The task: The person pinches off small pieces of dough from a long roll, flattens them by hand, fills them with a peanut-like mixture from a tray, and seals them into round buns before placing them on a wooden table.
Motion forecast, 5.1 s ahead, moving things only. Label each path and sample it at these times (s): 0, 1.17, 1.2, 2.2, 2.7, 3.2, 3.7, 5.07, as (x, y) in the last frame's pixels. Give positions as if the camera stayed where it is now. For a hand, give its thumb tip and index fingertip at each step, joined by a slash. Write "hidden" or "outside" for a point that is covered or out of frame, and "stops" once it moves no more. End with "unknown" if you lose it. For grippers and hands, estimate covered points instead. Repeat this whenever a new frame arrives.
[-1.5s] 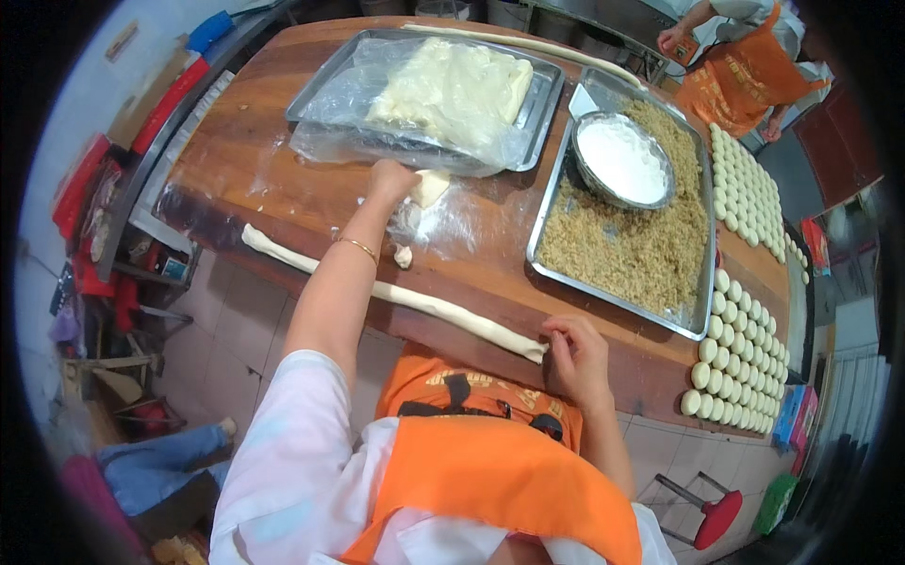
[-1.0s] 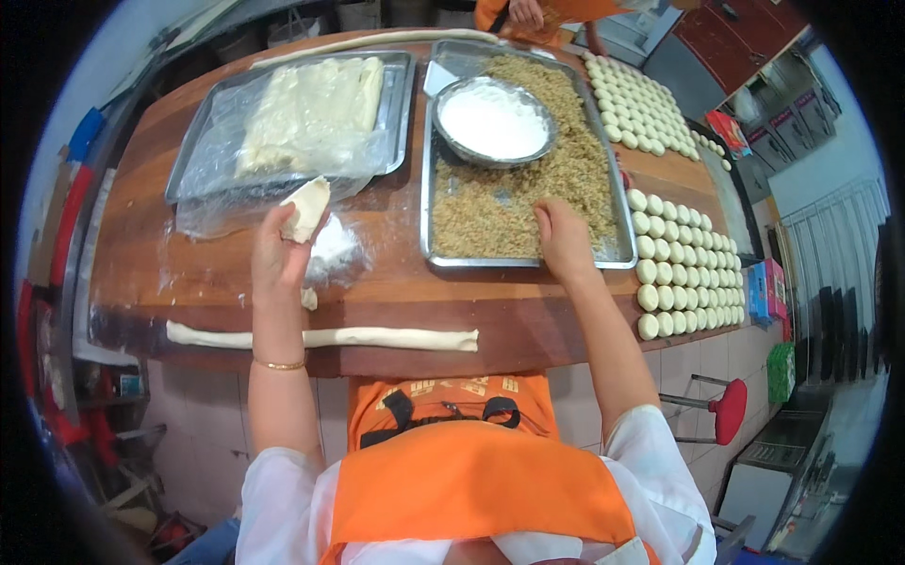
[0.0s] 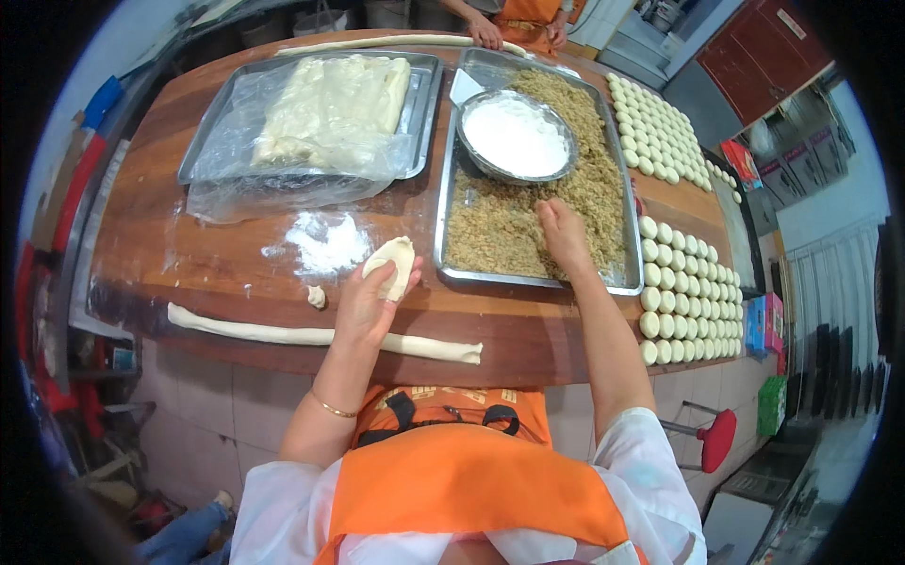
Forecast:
dough wrapper shaped into a round bun: (392, 266) (479, 250) (484, 247) (498, 209) (480, 222) (491, 216) (486, 225) (513, 254)
left hand: (395, 263)/(404, 248) (487, 233)/(494, 233) (492, 230)/(498, 230) (490, 196)/(504, 198) (465, 189)/(485, 202) (475, 189)/(487, 195) (477, 195)/(495, 202) (478, 215)/(517, 238)
right hand: (544, 207)/(543, 216) (578, 190)/(560, 209) (575, 189)/(558, 208) (507, 222)/(513, 208) (491, 230)/(490, 214) (492, 219)/(488, 189) (492, 226)/(489, 185) (479, 234)/(460, 208)

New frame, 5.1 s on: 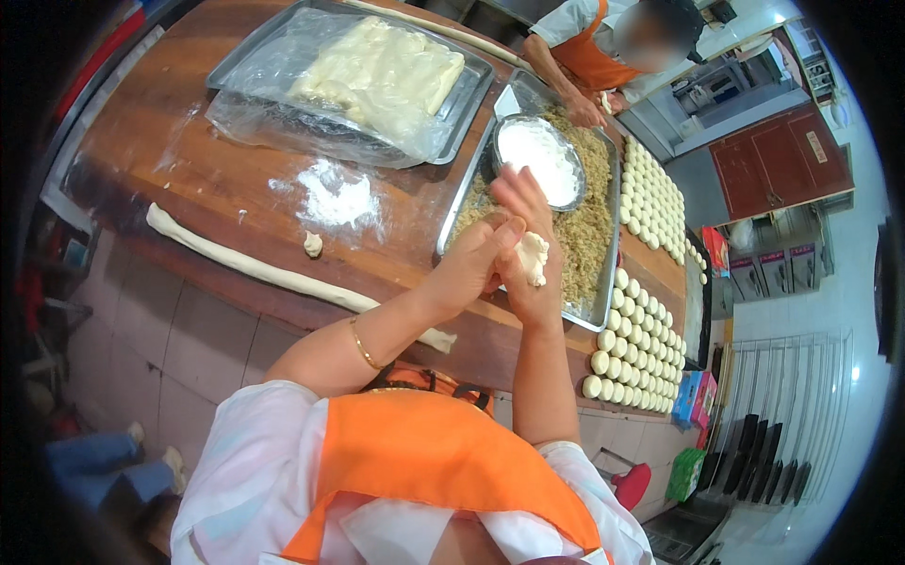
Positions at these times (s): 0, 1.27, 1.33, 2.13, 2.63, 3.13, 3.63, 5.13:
dough wrapper shaped into a round bun: (529, 257) (515, 256) (512, 253) (506, 263) (451, 268) (394, 259) (381, 267) (496, 278)
small dough scrap: hidden hidden hidden hidden (497, 257) (460, 301) (451, 307) (450, 308)
left hand: (508, 216)/(529, 246) (512, 236)/(527, 237) (513, 238)/(527, 239) (495, 237)/(517, 246) (469, 241)/(469, 248) (411, 257)/(408, 245) (403, 229)/(404, 238) (467, 238)/(487, 255)
right hand: (519, 230)/(495, 204) (543, 238)/(482, 221) (548, 242)/(483, 219) (547, 238)/(474, 224) (476, 263)/(486, 248) (446, 303)/(447, 277) (460, 301)/(459, 280) (488, 290)/(510, 253)

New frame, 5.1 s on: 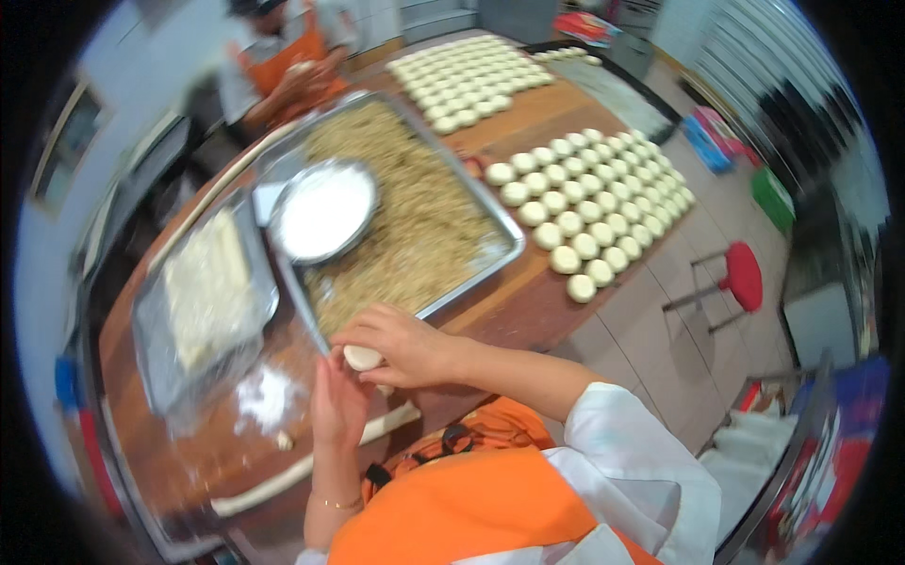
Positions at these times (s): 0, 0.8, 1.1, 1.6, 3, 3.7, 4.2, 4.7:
dough wrapper shaped into a round bun: (362, 356) (612, 131) (612, 141) (611, 141) hidden hidden hidden hidden
left hand: (316, 356)/(351, 337) (342, 336)/(338, 326) (360, 339)/(354, 325) (378, 349)/(362, 326) (438, 524)/(446, 529) (421, 498)/(424, 505) (386, 427)/(372, 409) (395, 418)/(392, 415)
right hand: (370, 366)/(345, 333) (606, 134)/(609, 125) (615, 138)/(606, 131) (620, 135)/(613, 128) (437, 262)/(416, 259) (407, 345)/(388, 345) (398, 414)/(388, 402) (400, 417)/(404, 408)

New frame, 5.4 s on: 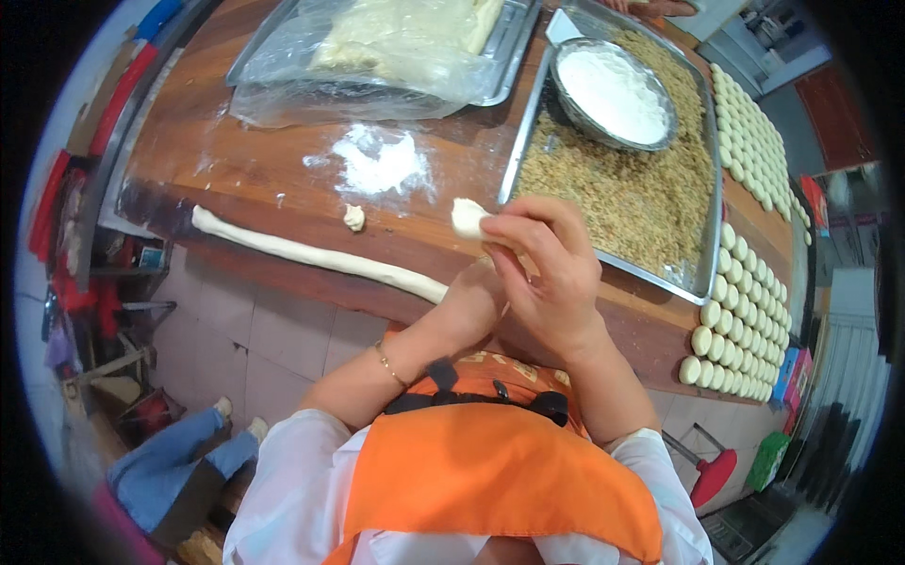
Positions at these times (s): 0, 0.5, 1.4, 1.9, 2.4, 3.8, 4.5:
dough piece shaped into a round bun: (470, 219) (444, 231) (439, 245) (450, 256) hidden (450, 196) (515, 228)
small dough scrap: (448, 258) (392, 244) hidden hidden hidden hidden hidden
left hand: (515, 282)/(526, 272) (385, 254)/(386, 242) (419, 259)/(433, 244) (476, 195)/(473, 146) (483, 216)/(476, 167) (432, 173)/(447, 160) (511, 202)/(527, 194)
right hand: (497, 247)/(498, 224) (470, 251)/(466, 229) (479, 256)/(478, 245) (535, 241)/(532, 230) (544, 280)/(540, 273) (553, 190)/(573, 191) (645, 172)/(637, 176)

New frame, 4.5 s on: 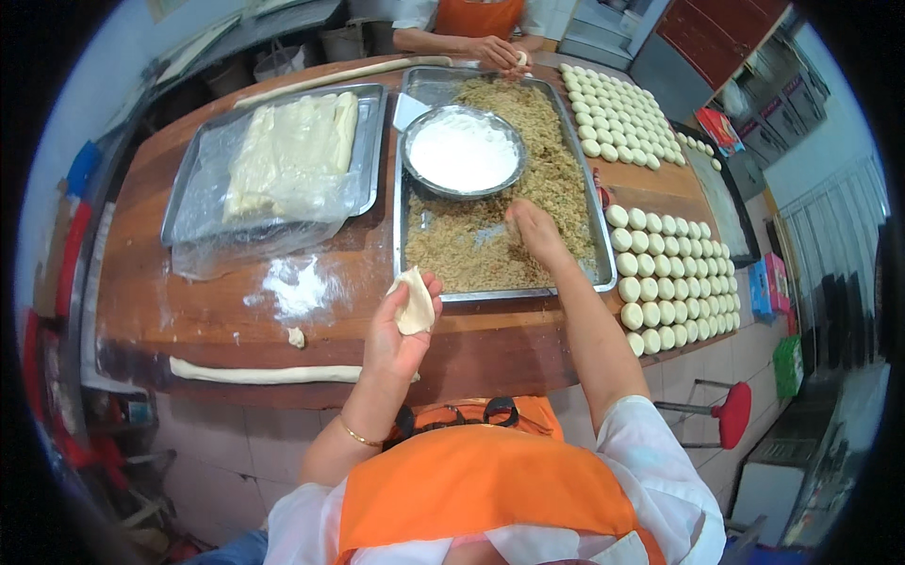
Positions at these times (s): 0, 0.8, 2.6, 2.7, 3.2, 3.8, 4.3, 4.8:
dough piece shaped into a round bun: (413, 302) (452, 263) (447, 252) (446, 251) (445, 249) (449, 257) (440, 271) (455, 272)
left hand: (400, 285)/(413, 272) (450, 245)/(460, 237) (423, 224)/(451, 230) (423, 222)/(450, 228) (425, 228)/(443, 222) (421, 229)/(441, 229) (423, 244)/(447, 246) (429, 244)/(460, 246)
right hand: (508, 205)/(505, 211) (565, 192)/(546, 199) (462, 262)/(458, 244) (462, 257)/(460, 234) (472, 238)/(468, 207) (443, 251)/(435, 209) (440, 268)/(426, 227) (429, 290)/(431, 243)

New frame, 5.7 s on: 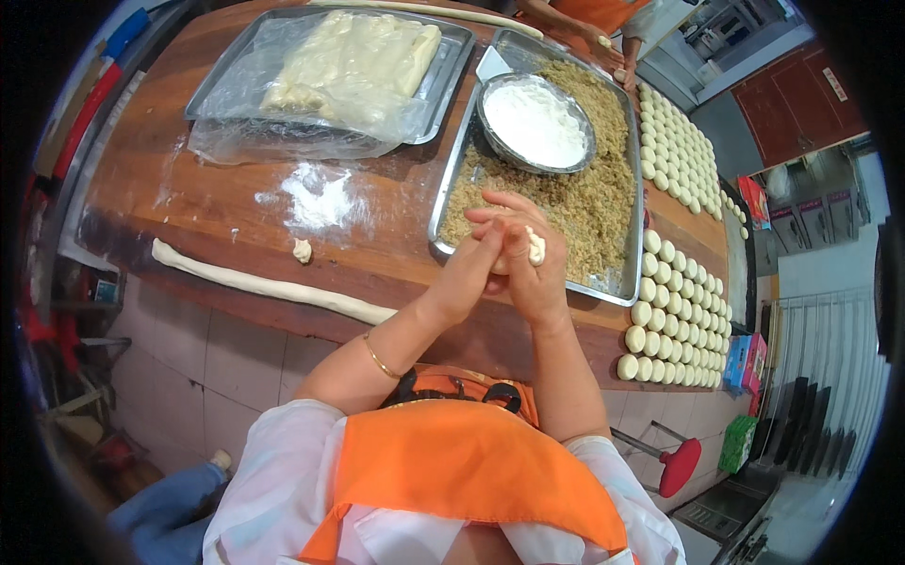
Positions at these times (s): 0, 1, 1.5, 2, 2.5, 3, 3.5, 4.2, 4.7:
dough piece shaped into a round bun: (518, 251) (497, 261) (473, 253) (428, 274) (368, 246) (370, 255) (357, 262) (357, 256) (443, 263)
small dough scrap: hidden hidden hidden (467, 252) (444, 284) (445, 286) (441, 286) (441, 286) hidden
left hand: (500, 214)/(522, 238) (478, 232)/(514, 241) (462, 224)/(497, 225) (440, 240)/(453, 246) (386, 239)/(380, 230) (372, 223)/(379, 249) (376, 207)/(362, 182) (367, 227)/(353, 193) (432, 264)/(444, 249)
right hand: (505, 230)/(481, 224) (517, 223)/(453, 221) (496, 232)/(441, 223) (441, 259)/(447, 238) (451, 299)/(443, 267) (455, 298)/(449, 279) (473, 295)/(465, 277) (483, 295)/(469, 286) (449, 300)/(465, 247)

